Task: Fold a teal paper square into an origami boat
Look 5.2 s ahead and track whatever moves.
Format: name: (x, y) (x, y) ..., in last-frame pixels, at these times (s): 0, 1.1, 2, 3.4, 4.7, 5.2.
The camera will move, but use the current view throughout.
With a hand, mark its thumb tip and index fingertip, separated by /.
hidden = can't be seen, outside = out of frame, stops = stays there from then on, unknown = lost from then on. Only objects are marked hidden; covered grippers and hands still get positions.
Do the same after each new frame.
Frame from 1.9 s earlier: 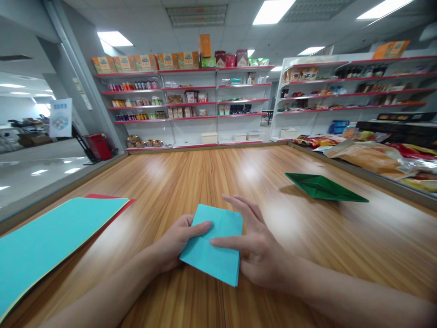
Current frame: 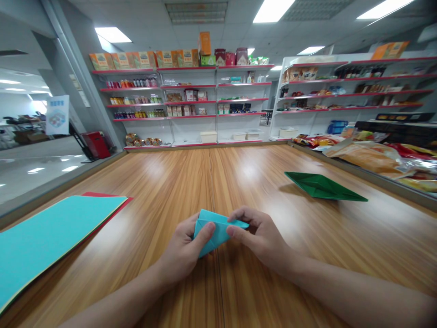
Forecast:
left hand: (219, 224)/(218, 245) (213, 219)/(211, 247) (210, 221)/(209, 245) (214, 224)/(208, 245) (213, 224)/(213, 246) (211, 224)/(212, 248)
right hand: (227, 227)/(231, 227) (228, 225)/(233, 245) (230, 225)/(233, 245) (228, 223)/(230, 237) stops

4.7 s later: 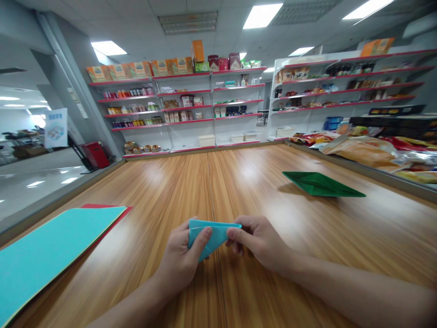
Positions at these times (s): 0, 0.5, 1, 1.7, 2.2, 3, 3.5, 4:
folded teal paper: (211, 236) (212, 239) (213, 240) (212, 241) (212, 239) (212, 240) (212, 244) (212, 245)
left hand: (212, 230)/(213, 253) (210, 230)/(212, 255) (210, 231)/(213, 254) (210, 232)/(209, 258) (209, 232)/(208, 259) (210, 231)/(211, 256) (210, 232)/(212, 262) (210, 232)/(212, 263)
right hand: (228, 230)/(231, 244) (229, 228)/(231, 244) (230, 229)/(232, 245) (231, 230)/(232, 246) (230, 229)/(232, 245) (230, 231)/(232, 248) (232, 230)/(233, 250) (236, 225)/(236, 253)

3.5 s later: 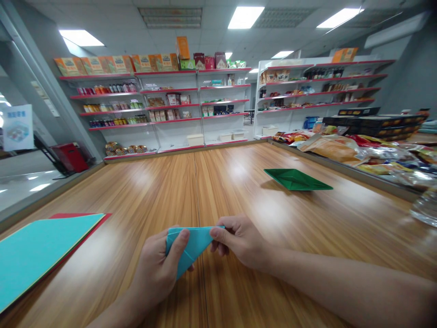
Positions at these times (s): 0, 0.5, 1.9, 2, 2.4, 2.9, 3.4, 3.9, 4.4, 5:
folded teal paper: (191, 245) (191, 246) (193, 248) (194, 248) (196, 249) (197, 253) (196, 254) (194, 250) stops
left hand: (189, 232)/(191, 263) (189, 233)/(191, 263) (193, 229)/(194, 259) (194, 229)/(195, 259) (195, 229)/(198, 260) (199, 230)/(208, 265) (196, 230)/(204, 267) (194, 232)/(199, 262) stops
right hand: (210, 229)/(213, 248) (214, 223)/(216, 251) (216, 218)/(220, 250) (213, 222)/(220, 252) (213, 222)/(221, 257) (210, 223)/(218, 266) (205, 233)/(210, 275) (202, 238)/(208, 274) (203, 238)/(209, 277) (204, 241)/(210, 275)

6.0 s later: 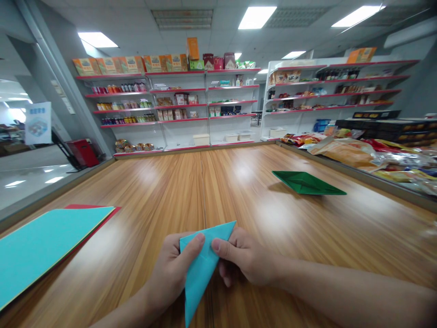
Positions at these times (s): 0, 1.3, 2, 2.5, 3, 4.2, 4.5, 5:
folded teal paper: (203, 261) (209, 257) (211, 255) (213, 260) (211, 261) (210, 249) (211, 251) (213, 253)
left hand: (209, 236)/(206, 271) (205, 236)/(197, 259) (205, 236)/(202, 259) (214, 242)/(220, 251) (214, 240)/(216, 254) (211, 232)/(212, 251) stops
right hand: (213, 241)/(225, 277) (217, 230)/(229, 265) (218, 234)/(228, 272) (226, 220)/(235, 248) (231, 207)/(238, 231) (215, 238)/(229, 273) (215, 240)/(231, 275) (220, 230)/(233, 261)

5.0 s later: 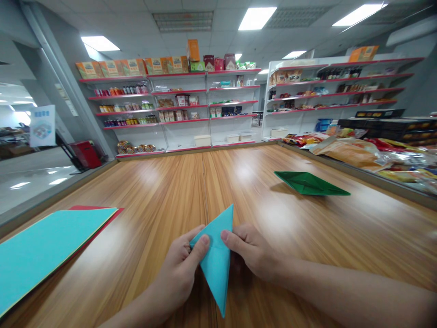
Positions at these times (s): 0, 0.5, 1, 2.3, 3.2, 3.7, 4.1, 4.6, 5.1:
folded teal paper: (216, 254) (215, 250) (213, 248) (217, 249) (215, 247) (216, 248) (216, 248) (220, 254) (222, 263)
left hand: (216, 236)/(216, 254) (214, 235)/(213, 253) (210, 233)/(207, 251) (212, 237)/(213, 263) (213, 240)/(213, 263) (212, 241)/(216, 266) (211, 238)/(216, 264) (218, 244)/(217, 268) (221, 249)/(219, 273)
right hand: (222, 231)/(236, 262) (218, 238)/(234, 272) (217, 238)/(233, 273) (221, 235)/(224, 273) (218, 242)/(218, 278) (216, 255)/(214, 291) (220, 246)/(213, 293) (220, 238)/(233, 270) (222, 236)/(238, 260)

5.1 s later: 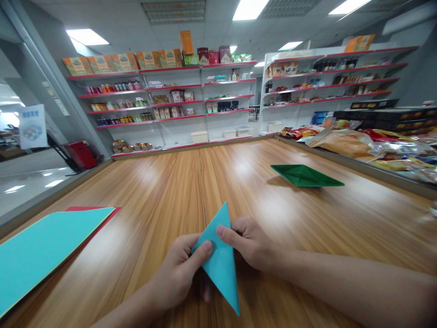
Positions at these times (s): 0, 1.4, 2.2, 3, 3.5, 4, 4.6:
folded teal paper: (219, 255) (214, 248) (211, 240) (207, 235) (202, 227) (201, 224) (198, 223)
left hand: (218, 242)/(217, 265) (211, 236)/(208, 260) (208, 235)/(210, 255) (205, 228)/(206, 248) (199, 225)/(202, 244) (199, 220)/(200, 239) (197, 217)/(195, 236)
right hand: (218, 230)/(235, 252) (214, 232)/(236, 258) (213, 239)/(211, 277) (211, 241)/(217, 276) (208, 241)/(223, 275) (211, 239)/(229, 273) (210, 240)/(232, 274)

